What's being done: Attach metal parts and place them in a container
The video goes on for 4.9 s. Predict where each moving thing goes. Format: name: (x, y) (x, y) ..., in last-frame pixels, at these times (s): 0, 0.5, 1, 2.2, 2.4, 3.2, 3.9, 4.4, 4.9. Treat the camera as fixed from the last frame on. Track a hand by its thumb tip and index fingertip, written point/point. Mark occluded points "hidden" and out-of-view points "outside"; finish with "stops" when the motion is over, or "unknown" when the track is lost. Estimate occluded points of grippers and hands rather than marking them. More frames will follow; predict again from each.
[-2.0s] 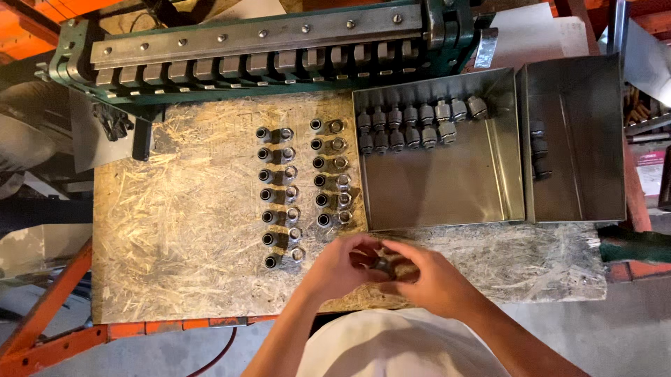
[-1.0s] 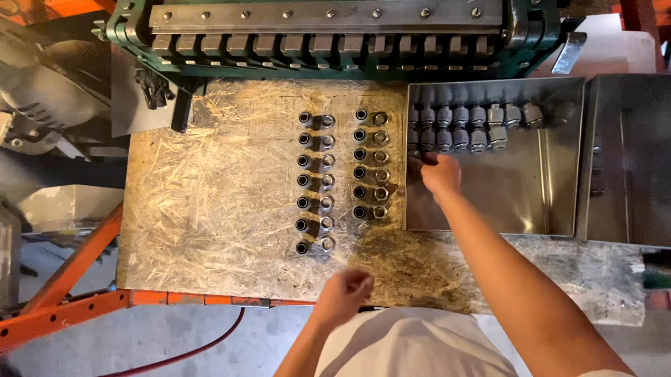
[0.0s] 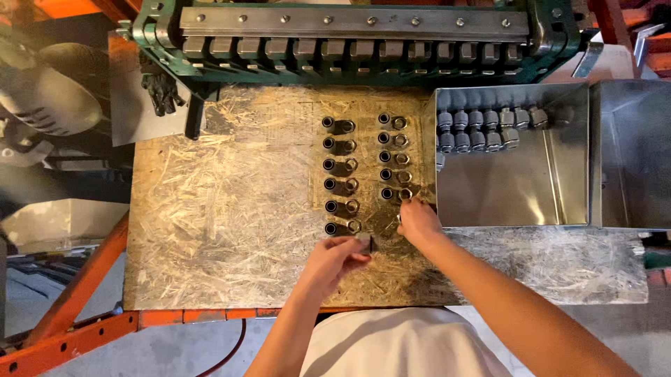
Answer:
gray hex threaded fitting: (363, 245) (373, 229) (382, 236) (400, 239) (407, 247) (458, 175) (452, 159) stops
thin metal lock nut: (399, 219) (389, 227) (397, 237) (412, 240) (417, 247) (463, 178) (454, 166) stops
gray hex threaded fitting: (387, 193) (387, 193) (387, 193) (387, 193) (387, 193) (387, 193) (387, 193) (366, 222) (360, 230)
thin metal lock nut: (405, 194) (405, 194) (405, 194) (405, 194) (405, 194) (405, 194) (405, 194) (401, 201) (396, 210)
left hand: (365, 243)/(366, 243) (377, 229)/(372, 218) (381, 220)/(383, 230) (401, 240)/(391, 223) (416, 262)/(405, 234) (410, 233)/(407, 233) (390, 208)/(374, 197) (380, 231)/(370, 233) (367, 238)/(359, 228)
right hand: (401, 226)/(408, 209) (392, 244)/(393, 222) (402, 251)/(394, 226) (417, 265)/(405, 225) (419, 262)/(415, 230) (448, 176)/(462, 174) (438, 173)/(435, 169) (402, 204)/(397, 187) (408, 204)/(405, 183)

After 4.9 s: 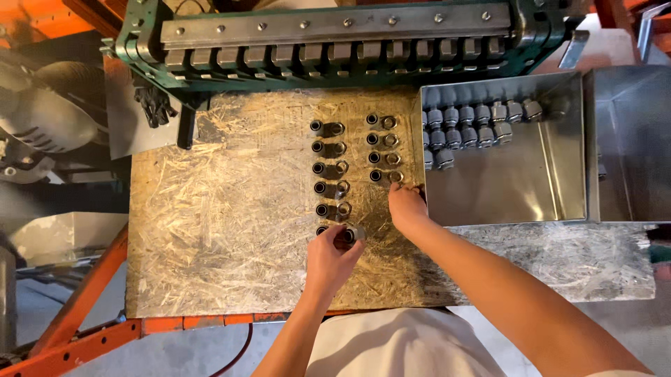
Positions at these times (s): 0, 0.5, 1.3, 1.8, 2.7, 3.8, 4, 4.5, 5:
gray hex threaded fitting: (349, 236) (351, 230) (363, 250) (362, 249) (369, 257) (380, 263) stops
thin metal lock nut: (387, 213) (381, 225) (377, 250) (374, 250) (388, 255) (401, 263) stops
left hand: (357, 242)/(350, 232) (359, 239)/(351, 218) (369, 237)/(369, 246) (366, 240)/(370, 247) (374, 260)/(376, 250) (391, 290)/(385, 246) (391, 295)/(387, 250) (384, 290)/(384, 246) (384, 287)/(386, 244)
right hand: (403, 206)/(399, 184) (382, 244)/(380, 223) (385, 263)/(377, 240) (387, 269)/(374, 243) (389, 274)/(381, 246) (391, 290)/(394, 250) (390, 287)/(393, 252) (450, 249)/(407, 232) (439, 257)/(441, 195)

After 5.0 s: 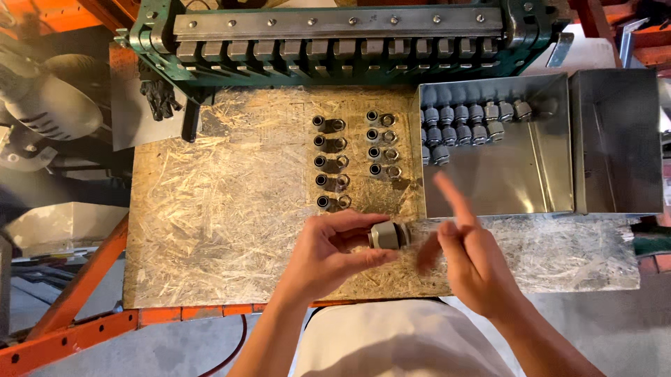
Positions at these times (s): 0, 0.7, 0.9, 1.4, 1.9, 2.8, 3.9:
gray hex threaded fitting: (384, 236) (401, 241) (409, 240) (463, 220) (457, 156) stops
thin metal lock nut: (404, 235) (418, 239) (424, 238) (451, 185) (464, 160) (454, 160) (454, 160)
gray hex threaded fitting: (374, 169) (374, 169) (374, 169) (374, 169) (374, 169) (359, 189) (352, 217)
thin metal lock nut: (393, 171) (393, 171) (393, 171) (393, 171) (393, 171) (387, 171) (368, 217)
left hand: (390, 257)/(390, 220) (405, 265)/(404, 226) (414, 264)/(406, 224) (441, 264)/(427, 225) (403, 260)/(400, 251) (373, 194)/(363, 200) (347, 219)/(347, 202)
right hand: (442, 225)/(442, 173) (445, 229)/(430, 194) (448, 233)/(425, 219) (451, 231)/(448, 218) (453, 153)/(455, 165) (384, 185)/(391, 167) (373, 238)/(369, 204)

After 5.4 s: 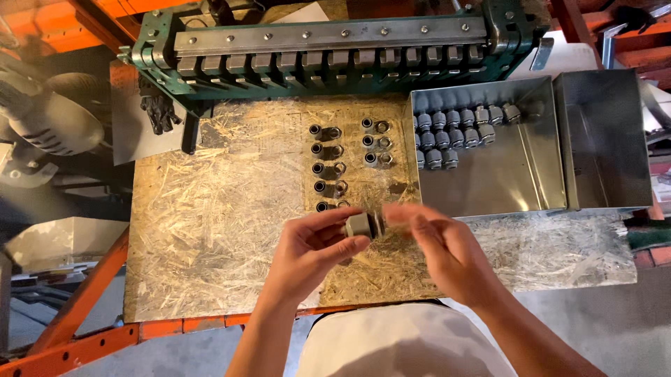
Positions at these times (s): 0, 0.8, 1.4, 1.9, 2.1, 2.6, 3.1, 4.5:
gray hex threaded fitting: (360, 226) (370, 225) (469, 177) (463, 161) (466, 153) stops
thin metal lock nut: (377, 224) (386, 226) (476, 182) (467, 167) (467, 165) (467, 159) stops
gray hex threaded fitting: (369, 158) (369, 158) (369, 158) (369, 158) (369, 158) (355, 213) (334, 190) (363, 223)
thin metal lock nut: (386, 159) (386, 159) (386, 159) (386, 159) (386, 159) (381, 171) (375, 189) (384, 222)
left hand: (366, 242)/(359, 209) (374, 238)/(373, 211) (409, 242)/(402, 241) (382, 214)/(383, 214) (374, 169)/(356, 171) (369, 223)/(354, 233) (340, 201)/(338, 186) (373, 236)/(373, 208)
right hand: (407, 210)/(382, 236) (401, 252)/(393, 209) (455, 179)/(472, 186) (461, 167)/(474, 166) (460, 162)/(466, 157) (379, 165)/(387, 159) (371, 202)/(372, 192) (388, 249)/(384, 216)

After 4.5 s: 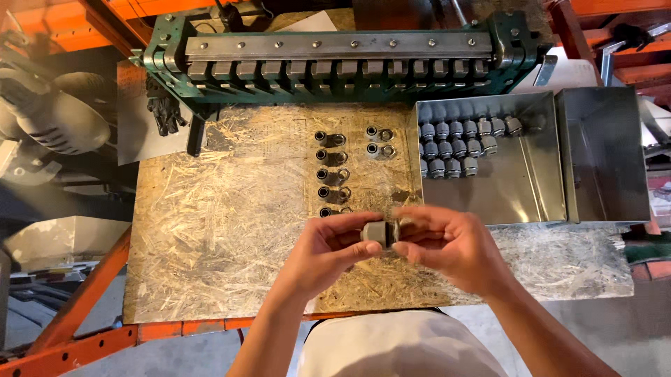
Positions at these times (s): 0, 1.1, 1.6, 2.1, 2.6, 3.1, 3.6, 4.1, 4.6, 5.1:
gray hex threaded fitting: (375, 235) (377, 223) (379, 219) (390, 225) (447, 252) (503, 181) (479, 169) (483, 160) stops
thin metal lock nut: (394, 232) (397, 223) (398, 221) (406, 228) (455, 255) (507, 184) (481, 176) (484, 167) stops
gray hex threaded fitting: (372, 148) (372, 148) (372, 148) (372, 148) (372, 148) (372, 148) (372, 148) (363, 152) (325, 194) (341, 188)
thin metal lock nut: (388, 150) (388, 150) (388, 150) (388, 150) (388, 150) (388, 150) (388, 150) (388, 150) (376, 165) (358, 189)
left hand: (384, 247)/(383, 219) (384, 238)/(383, 208) (381, 228)/(385, 206) (392, 234)/(394, 212) (450, 260)/(447, 250) (445, 205)/(438, 206) (404, 193)/(405, 197) (372, 158)/(360, 151) (332, 192)/(322, 196) (341, 188)/(339, 181)
right hand: (398, 260)/(394, 227) (437, 222)/(419, 182) (417, 234)/(399, 221) (440, 236)/(426, 204) (447, 272)/(444, 233) (489, 188)/(490, 185) (480, 172)/(489, 170) (415, 166)/(410, 152) (381, 164)/(387, 141) (364, 207)/(362, 185)

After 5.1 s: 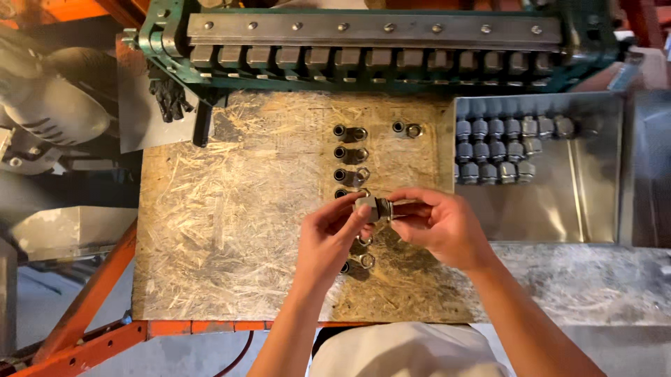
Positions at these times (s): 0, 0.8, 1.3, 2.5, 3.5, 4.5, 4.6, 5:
gray hex threaded fitting: (367, 209) (391, 253) (398, 252) (469, 255) (528, 173) hidden hidden hidden
thin metal lock nut: (386, 209) (410, 261) (419, 253) (481, 257) (534, 179) hidden hidden hidden
gray hex threaded fitting: (398, 127) (398, 127) (398, 127) (398, 127) (398, 127) (353, 242) (342, 237) (347, 214)
thin metal lock nut: (414, 130) (414, 130) (414, 130) (414, 130) (414, 130) (393, 172) (390, 178) (375, 210)
left hand: (367, 210)/(364, 197) (389, 234)/(389, 235) (409, 269)/(398, 232) (469, 272)/(464, 235) (439, 188)/(433, 188) (363, 247)/(361, 235) (351, 243)/(351, 233) (357, 222)/(353, 200)
right hand: (392, 231)/(390, 202) (418, 278)/(412, 251) (439, 242)/(415, 252) (470, 271)/(465, 242) (523, 172)/(537, 175) (412, 132)/(407, 132) (409, 139)/(406, 131) (381, 226)/(379, 188)

